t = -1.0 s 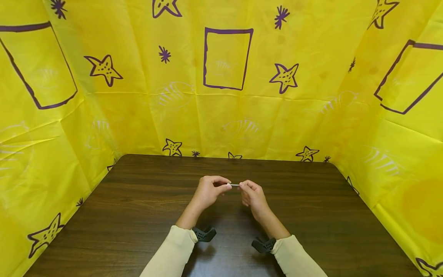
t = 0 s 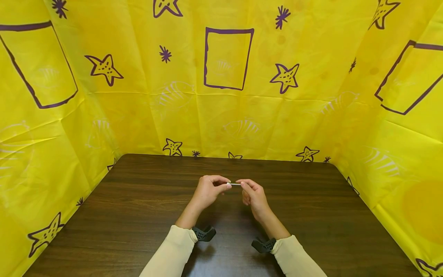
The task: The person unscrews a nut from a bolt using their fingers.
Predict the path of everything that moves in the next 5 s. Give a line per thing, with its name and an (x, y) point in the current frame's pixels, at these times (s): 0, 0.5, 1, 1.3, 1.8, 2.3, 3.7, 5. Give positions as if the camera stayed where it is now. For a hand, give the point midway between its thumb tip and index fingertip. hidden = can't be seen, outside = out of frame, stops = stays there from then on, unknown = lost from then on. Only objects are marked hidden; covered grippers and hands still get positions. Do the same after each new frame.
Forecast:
silver metal bolt: (235, 184) (236, 186) (236, 186) (235, 185) (234, 184) (234, 184) (231, 186) (227, 199)
small metal nut: (242, 185) (243, 186) (242, 185) (242, 185) (241, 184) (241, 184) (238, 186) (235, 198)
left hand: (228, 186) (230, 187) (230, 187) (229, 186) (227, 185) (228, 185) (224, 189) (220, 199)
right hand: (236, 185) (241, 189) (239, 189) (237, 188) (235, 186) (236, 185) (235, 188) (232, 199)

